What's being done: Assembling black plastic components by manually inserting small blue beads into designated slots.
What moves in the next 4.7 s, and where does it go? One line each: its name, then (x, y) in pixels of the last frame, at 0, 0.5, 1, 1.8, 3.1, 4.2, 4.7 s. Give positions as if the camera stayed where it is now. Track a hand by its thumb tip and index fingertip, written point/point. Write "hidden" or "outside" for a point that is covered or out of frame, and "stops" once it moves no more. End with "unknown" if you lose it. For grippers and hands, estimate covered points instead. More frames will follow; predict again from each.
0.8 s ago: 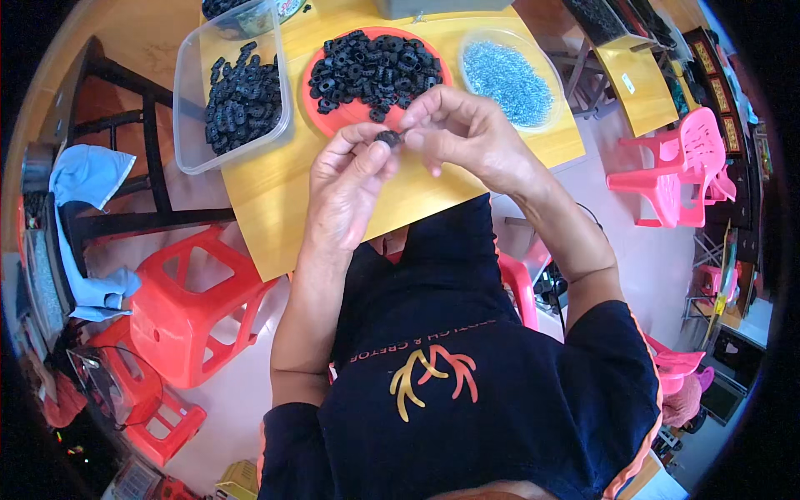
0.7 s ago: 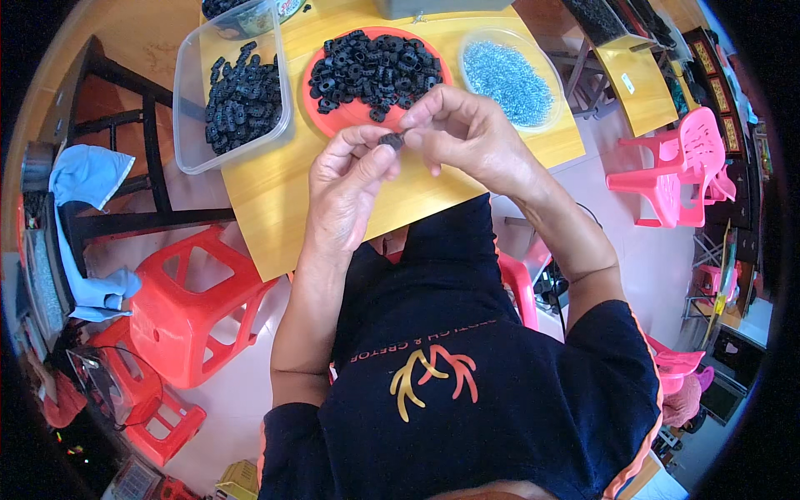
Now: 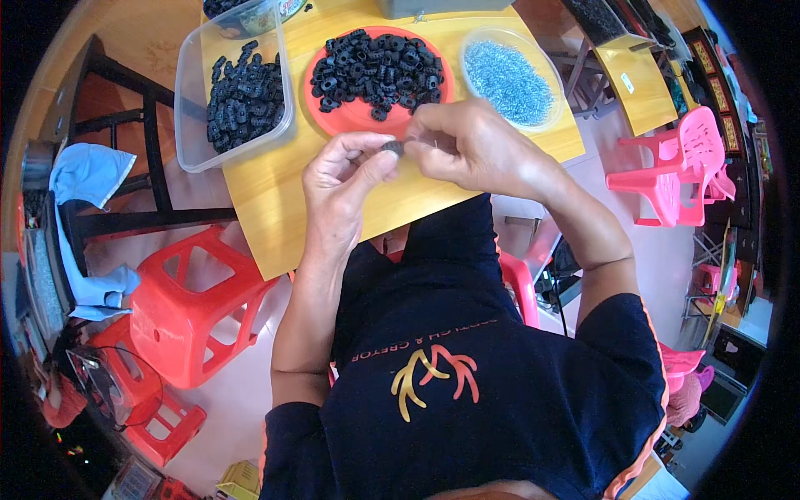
left hand: (388, 155)/(385, 139) (400, 163)/(398, 145) (405, 158)/(405, 128) (406, 152)/(408, 124) (383, 120)/(372, 111) (405, 155)/(399, 147) (413, 158)/(408, 149)
right hand: (419, 148)/(421, 140) (424, 163)/(435, 158) (427, 144)/(443, 157) (434, 119)/(406, 149) (526, 76)/(514, 71) (503, 106)/(503, 100) (501, 106)/(497, 96)

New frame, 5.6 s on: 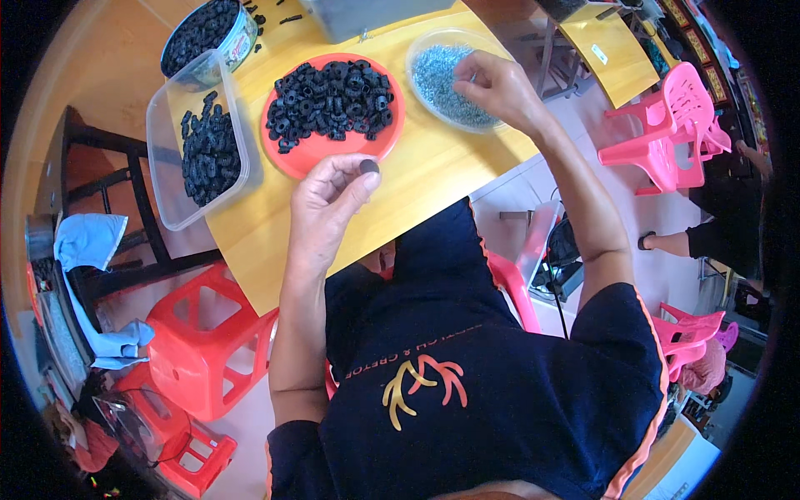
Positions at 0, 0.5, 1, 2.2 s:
black plastic component: (369, 166) (383, 162) (367, 165) (341, 196)
small blue bead: hidden (423, 110) (392, 142) hidden
left hand: (376, 179)/(372, 165) (384, 175)/(386, 155) (350, 167)/(354, 152) (338, 204)/(337, 191)
right hand: (461, 84)/(461, 73) (433, 114)/(423, 105) (409, 146)/(394, 138) (386, 162)/(371, 144)

